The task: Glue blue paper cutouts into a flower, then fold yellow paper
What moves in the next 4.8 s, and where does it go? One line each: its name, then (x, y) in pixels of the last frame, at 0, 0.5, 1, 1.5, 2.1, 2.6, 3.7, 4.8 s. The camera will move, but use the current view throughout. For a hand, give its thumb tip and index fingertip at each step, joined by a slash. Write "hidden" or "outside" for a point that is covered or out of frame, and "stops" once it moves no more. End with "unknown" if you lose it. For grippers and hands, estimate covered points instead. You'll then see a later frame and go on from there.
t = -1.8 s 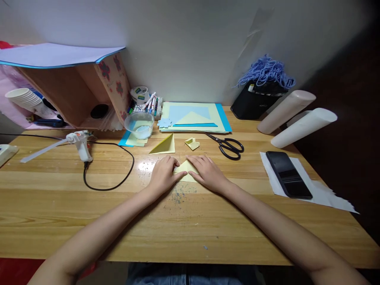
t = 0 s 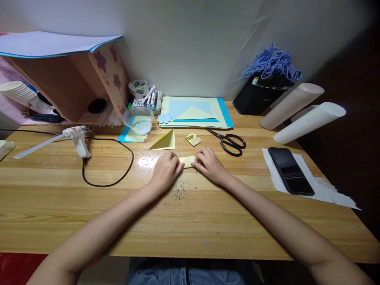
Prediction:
left hand: (182, 164)/(179, 166) (182, 162)/(177, 165) (182, 162)/(176, 165) (182, 161)/(175, 163) (186, 163)/(188, 161) stops
right hand: (193, 163)/(196, 164) (191, 163)/(196, 165) (192, 162)/(197, 165) (192, 162)/(196, 164) (192, 163)/(197, 164) (193, 162)/(196, 163) (200, 165)/(200, 170) (199, 167)/(196, 170)

